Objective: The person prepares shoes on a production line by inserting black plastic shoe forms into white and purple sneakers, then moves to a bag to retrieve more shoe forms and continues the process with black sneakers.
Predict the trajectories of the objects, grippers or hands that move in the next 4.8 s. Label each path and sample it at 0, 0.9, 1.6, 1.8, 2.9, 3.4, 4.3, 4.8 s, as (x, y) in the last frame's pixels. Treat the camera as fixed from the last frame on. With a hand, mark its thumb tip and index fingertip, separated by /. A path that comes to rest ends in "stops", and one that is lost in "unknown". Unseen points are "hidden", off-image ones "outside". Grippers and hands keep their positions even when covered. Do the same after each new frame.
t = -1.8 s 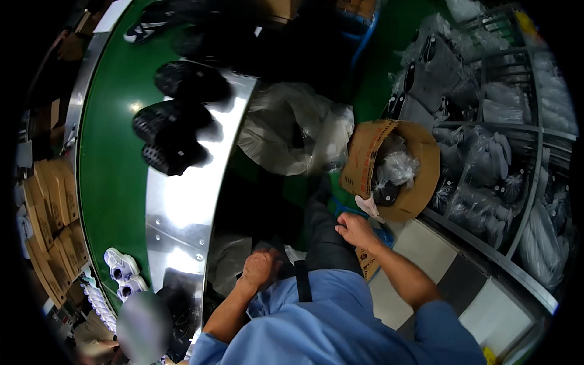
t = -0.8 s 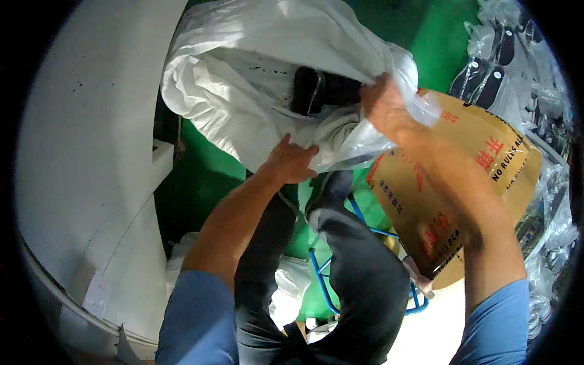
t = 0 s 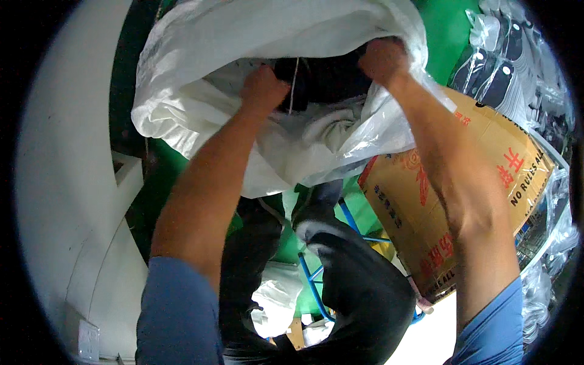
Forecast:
small stack of black shoe forms: (288, 84) (296, 79) (221, 243) outside hidden hidden outside outside
stack of black shoe forms: (339, 78) (328, 87) (335, 221) (384, 333) hidden hidden outside outside
left hand: (286, 85)/(273, 74) (291, 83)/(282, 75) (250, 222)/(202, 213) outside/(280, 345) unknown
right hand: (363, 56)/(367, 41) (327, 82)/(335, 58) (341, 210)/(322, 133) (364, 329)/(351, 263) unknown

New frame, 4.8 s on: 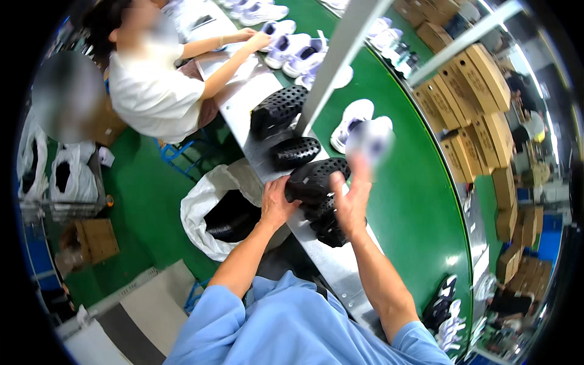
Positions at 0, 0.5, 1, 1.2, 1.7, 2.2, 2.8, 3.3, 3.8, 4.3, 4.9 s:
stack of black shoe forms: (315, 189) (311, 176) stops
left hand: (298, 200)/(289, 176) (286, 189)/(278, 175) (265, 230)/(260, 230) (276, 277)/(269, 272) (324, 291)/(328, 286) (312, 285)/(338, 276) (314, 289)/(339, 280) (331, 287)/(341, 278) (239, 313)/(235, 303) (252, 315)/(251, 306) (256, 317)/(255, 309)
right hand: (330, 174)/(345, 156) (321, 234)/(338, 215) (292, 336)/(293, 336) (281, 341)/(283, 340) (281, 344)/(281, 343) (304, 342)/(306, 341) (429, 312)/(441, 308) (331, 345)/(333, 337) (314, 338)/(318, 336) (309, 293)/(310, 283) (328, 281)/(333, 275)

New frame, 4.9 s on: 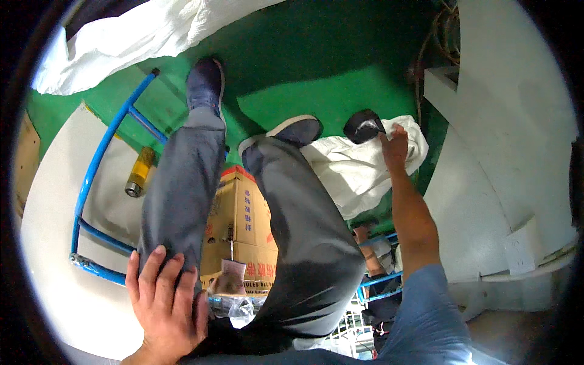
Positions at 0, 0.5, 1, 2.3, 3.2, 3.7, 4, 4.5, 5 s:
black perforated shoe form: (363, 126) (341, 121) (253, 347) hidden (496, 363) (498, 358) (498, 356) outside (494, 363)
left hand: (198, 300)/(189, 276) (202, 295)/(193, 273) (225, 341)/(177, 308) (515, 339)/(532, 311) (512, 320)/(506, 305) (510, 316)/(503, 303) (505, 314)/(502, 304) (510, 319)/(512, 309) (504, 328)/(504, 318)
right hand: (376, 134)/(389, 125) (343, 125)/(348, 113) (267, 290)/(268, 257) outside (478, 350)/(474, 349) (476, 348)/(476, 348) (473, 349)/(472, 348) outside/(460, 359) (468, 349)/(465, 349)

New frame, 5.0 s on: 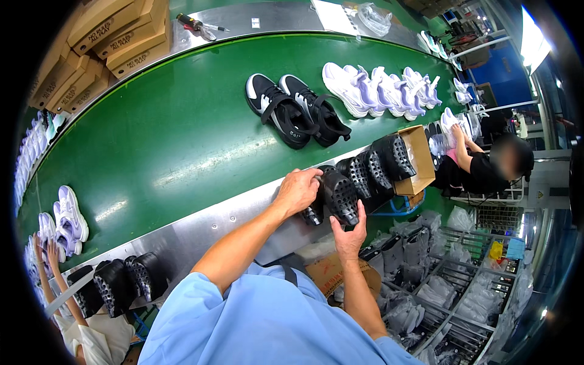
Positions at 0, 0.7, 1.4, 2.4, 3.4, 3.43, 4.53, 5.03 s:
black perforated shoe form: (340, 196) (341, 236) (308, 237) (315, 211) (316, 207) (316, 207) hidden hidden
black perforated shoe form: (335, 188) (335, 188) (335, 188) (335, 188) (348, 195) (351, 198) (323, 199) (324, 202)
left hand: (318, 183)/(321, 173) (298, 193)/(296, 174) (294, 216)/(300, 214) (298, 190)/(298, 181) (312, 204)/(305, 185) (312, 204)/(306, 185) (321, 194)/(309, 176) (320, 199)/(307, 178)
right hand: (333, 219)/(360, 200) (336, 258)/(340, 235) (334, 248)/(302, 250) (309, 235)/(335, 215) (344, 216)/(366, 202) (345, 218)/(368, 204) (321, 225)/(343, 208) (322, 236)/(348, 216)

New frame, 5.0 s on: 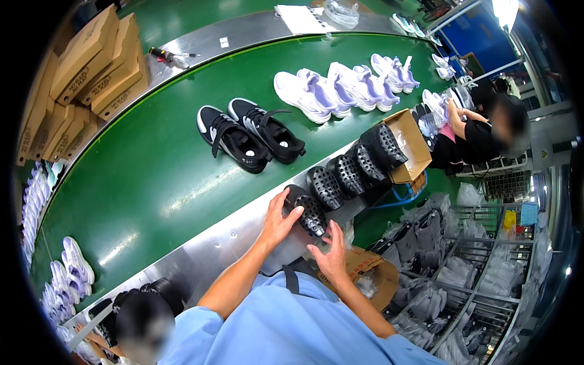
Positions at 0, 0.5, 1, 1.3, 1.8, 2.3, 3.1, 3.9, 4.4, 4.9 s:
black perforated shoe form: (325, 187) (325, 187) (325, 187) (325, 187) (325, 187) (325, 188) (247, 229) hidden hidden hidden
black sneaker with strap: (233, 139) (233, 139) (233, 148) (216, 185) (196, 251) (199, 256) stops
black sneaker with strap: (266, 130) (266, 130) (262, 131) (252, 177) (237, 244) (230, 240) (227, 237) (232, 231) (230, 220) (235, 223)
left hand: (301, 209)/(287, 190) (271, 178)/(264, 156) (280, 166)/(271, 151) (248, 210)/(239, 199) (241, 269)/(226, 257) (224, 237)/(218, 234) (238, 232)/(241, 228) (238, 239)/(222, 207) (232, 251)/(213, 239) (191, 298)/(182, 293)
right hand: (311, 245)/(333, 221) (340, 247)/(345, 236) (352, 242)/(356, 236) (404, 178)/(415, 172) (391, 158)/(403, 156) (346, 217)/(353, 215) (246, 254)/(258, 248) (249, 235)/(256, 223) (250, 225)/(252, 215) (261, 239)/(269, 221)

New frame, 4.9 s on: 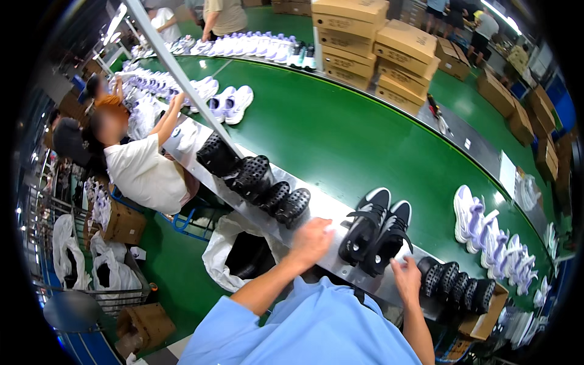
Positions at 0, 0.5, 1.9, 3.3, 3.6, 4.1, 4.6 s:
black perforated shoe form: (216, 153) (213, 149) (361, 271) hidden hidden hidden hidden
black sneaker with strap: (365, 225) (365, 225) (375, 220) (366, 219) (365, 219) (356, 219) (346, 228)
left hand: (329, 229)/(327, 220) (212, 156)/(200, 149) (364, 238)/(370, 228) (348, 230)/(351, 216) (349, 231)/(351, 221) (352, 244)/(352, 240) (323, 251)/(316, 235)
right hand: (394, 262)/(403, 260) (367, 268)/(368, 269) (363, 281)/(376, 287) (355, 240)/(364, 244) (349, 242)/(351, 254) (340, 246)/(342, 256) (331, 254)/(332, 262)

